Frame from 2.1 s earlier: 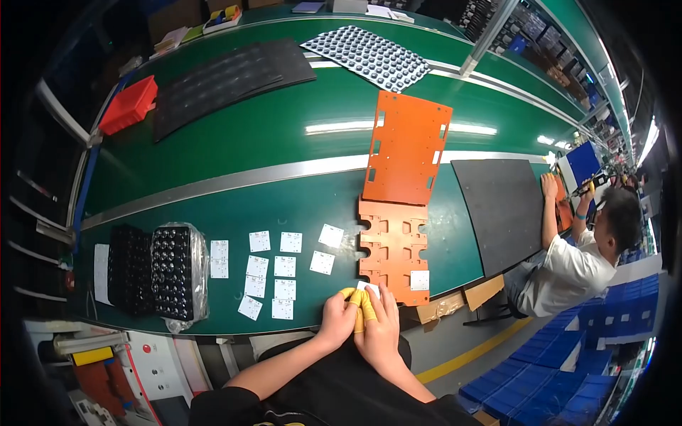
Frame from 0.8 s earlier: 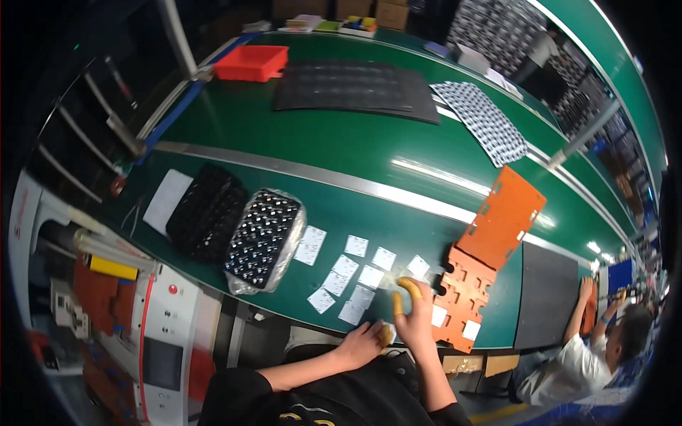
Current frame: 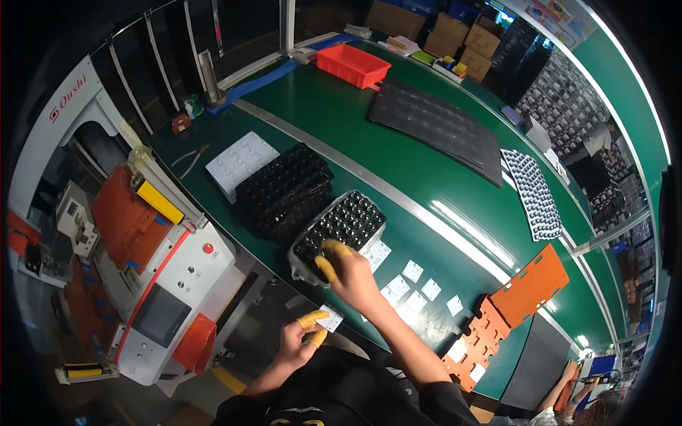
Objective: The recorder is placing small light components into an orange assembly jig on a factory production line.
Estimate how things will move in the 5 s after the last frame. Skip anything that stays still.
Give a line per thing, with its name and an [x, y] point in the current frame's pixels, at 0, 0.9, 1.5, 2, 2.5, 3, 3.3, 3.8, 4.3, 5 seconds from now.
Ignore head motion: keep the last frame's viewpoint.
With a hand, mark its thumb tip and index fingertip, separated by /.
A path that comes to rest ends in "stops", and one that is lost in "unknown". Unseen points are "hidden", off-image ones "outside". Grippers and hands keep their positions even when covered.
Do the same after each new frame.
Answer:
small white circuit board: [329, 318] [422, 340] [425, 339] [426, 342] [424, 340] [418, 376] [478, 362] [481, 359] hidden hidden
small white circuit board: [391, 328] [391, 328] [391, 328] [391, 328] [391, 328] [391, 328] [384, 331] [374, 334] [380, 345] [336, 335]
left hand: [321, 331]/[324, 318] [410, 347]/[417, 333] [416, 347]/[422, 332] [415, 349]/[424, 335] [416, 352]/[425, 332] [406, 376]/[427, 370] [399, 347]/[409, 339] [363, 349]/[373, 337] [373, 349]/[378, 346] [326, 342]/[324, 321]
right hand: [325, 261]/[329, 246] [414, 355]/[432, 351] [420, 356]/[432, 350] [423, 357]/[431, 348] [427, 358]/[439, 353] [431, 377]/[416, 380] [481, 365]/[481, 368] [480, 361]/[481, 364] [499, 343]/[497, 340] [332, 241]/[338, 229]

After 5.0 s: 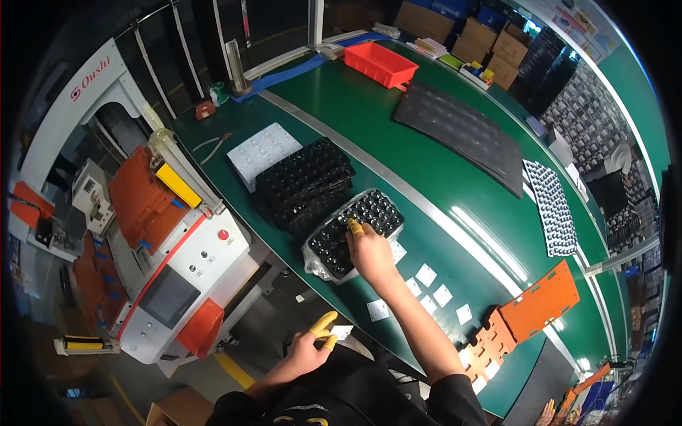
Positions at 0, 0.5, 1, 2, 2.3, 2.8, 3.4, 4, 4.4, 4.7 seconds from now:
small white circuit board: [341, 332] [377, 310] [427, 346] [442, 369] [442, 369] [468, 345] stops
small white circuit board: [464, 314] [464, 314] [464, 314] [464, 314] [464, 314] [464, 314] [464, 314] [464, 314] [433, 347] [414, 357]
small black lens: [351, 227] [392, 332] [421, 357] [436, 372] [432, 375] hidden hidden hidden hidden hidden
left hand: [331, 338]/[330, 317] [367, 320]/[371, 307] [409, 355]/[421, 340] [427, 376]/[444, 361] [429, 382]/[443, 369] [449, 346]/[452, 343] [453, 339]/[455, 343] [446, 333]/[449, 322] [416, 366]/[426, 351] [393, 366]/[403, 362]
right hand: [346, 238]/[353, 227] [388, 338]/[394, 323] [412, 366]/[429, 359] [436, 379]/[440, 376] [437, 376]/[432, 378] [450, 361]/[466, 351] [453, 353]/[465, 344] [470, 348]/[470, 344] [462, 353]/[466, 347] [462, 353]/[465, 347]

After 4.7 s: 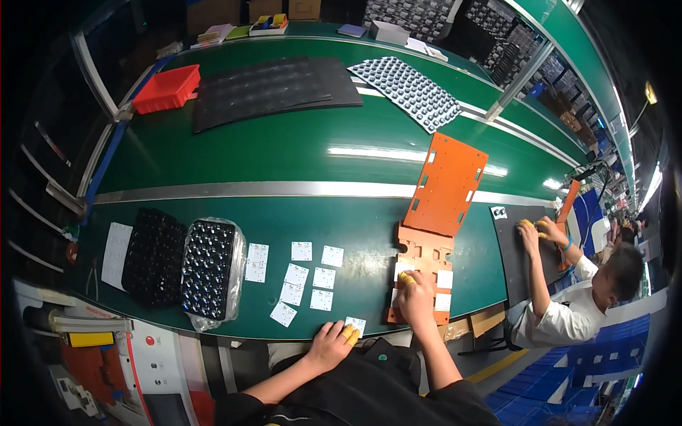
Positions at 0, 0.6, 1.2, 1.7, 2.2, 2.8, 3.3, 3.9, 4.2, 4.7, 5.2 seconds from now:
small white circuit board: [355, 327] [290, 337] [235, 342] [311, 328] [321, 327] [344, 334] [387, 364] [399, 337] [380, 317] [369, 314] [368, 324]
small black lens: hidden [224, 268] [228, 299] [326, 331] [330, 329] [348, 338] hidden hidden hidden [369, 324] [364, 333]
left hand: [350, 342]/[355, 332] [303, 347]/[297, 337] [253, 348]/[229, 336] [313, 336]/[310, 323] [322, 338]/[318, 322] [343, 346]/[337, 331] [362, 362]/[384, 362] [385, 347]/[394, 329] [374, 334]/[373, 317] [360, 333]/[355, 319] [367, 342]/[357, 324]
right hand: [404, 286]/[403, 279] [233, 277]/[225, 263] [232, 308]/[223, 294] [329, 340]/[331, 326] [334, 337]/[335, 322] [358, 331]/[348, 338] [385, 356]/[376, 358] [395, 330]/[386, 346] [392, 321]/[381, 330] [370, 335]/[379, 322] [371, 343]/[377, 334]

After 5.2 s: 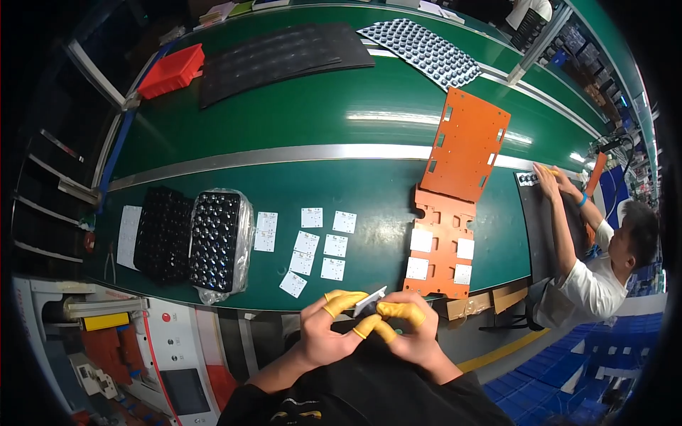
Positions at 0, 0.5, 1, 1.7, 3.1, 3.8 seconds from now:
small white circuit board: [370, 298] [382, 343] [472, 226] stops
small white circuit board: [332, 269] [332, 269] [330, 270] [333, 306] [283, 279] [352, 279]
small black lens: hidden hidden hidden hidden [304, 290] [353, 289]
left hand: [373, 318]/[362, 297] [368, 339]/[385, 334] [337, 286]/[336, 269] [326, 319]/[334, 309] [282, 293]/[275, 272] [340, 305]/[339, 278]
right hand: [378, 319]/[384, 309] [393, 329]/[375, 335] [477, 226]/[474, 233] [476, 225]/[479, 223] [308, 297]/[300, 274] [355, 298]/[358, 284]

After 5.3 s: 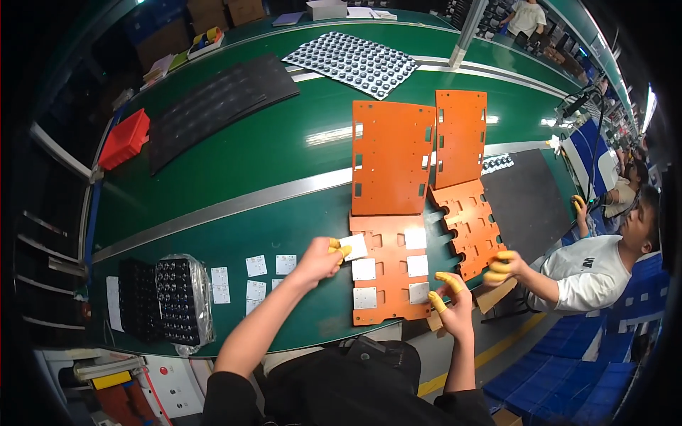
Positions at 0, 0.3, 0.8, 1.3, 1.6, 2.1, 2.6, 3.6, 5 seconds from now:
orange hinged assembly jig: [389, 214] [389, 214] [389, 214] [392, 264] [393, 264] [391, 267] [407, 319] [557, 248] hidden
orange hinged assembly jig: [458, 186] [458, 186] [458, 186] [458, 186] [458, 186] [458, 186] [458, 186] [458, 186] [332, 226]
small white circuit board: [354, 247] [359, 243] [360, 240] [366, 240] hidden hidden hidden hidden hidden
small white circuit board: [253, 329] [253, 329] [253, 329] [253, 329] [253, 329] [253, 329] [253, 329] [253, 329] [238, 328]
left hand: [349, 250]/[347, 256] [354, 243]/[347, 250] [356, 243]/[348, 240] [319, 255]/[311, 259] [313, 319]/[306, 325] [326, 326]/[323, 328] [327, 326]/[327, 319] [331, 329]/[325, 329] [273, 343]/[252, 330]
right hand: [431, 295]/[437, 277] [435, 303]/[440, 288] [432, 252]/[441, 232] [476, 212]/[446, 210] [441, 295]/[452, 285] [413, 265]/[421, 274] [426, 319]/[417, 321] [508, 283]/[501, 278] [333, 265]/[338, 237]

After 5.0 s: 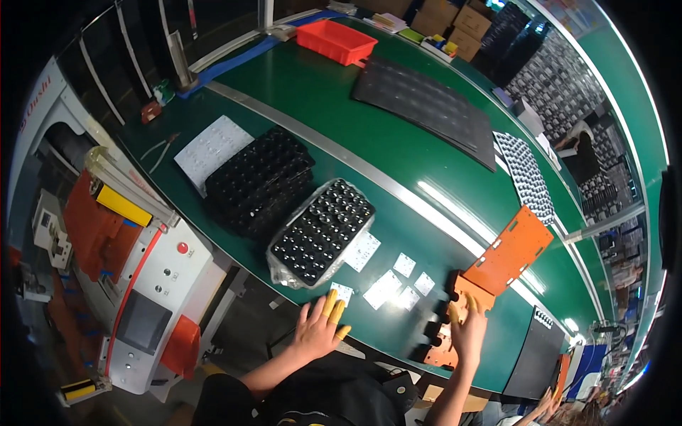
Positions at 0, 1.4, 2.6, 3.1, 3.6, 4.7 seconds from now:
small white circuit board: [340, 295] [407, 349] [420, 359] [436, 362] [447, 345] [448, 341]
small white circuit board: [408, 298] [408, 298] [408, 298] [408, 298] [408, 298] [399, 319]
left hand: [345, 327]/[339, 303] [384, 356]/[390, 342] [395, 363]/[399, 353] [410, 368]/[409, 363] [420, 349]/[420, 349] [388, 349]/[389, 327]
right hand: [451, 310]/[470, 295] [393, 365]/[407, 355] [397, 376]/[413, 366] [418, 372]/[427, 366] [422, 364]/[434, 352] [415, 329]/[424, 317]

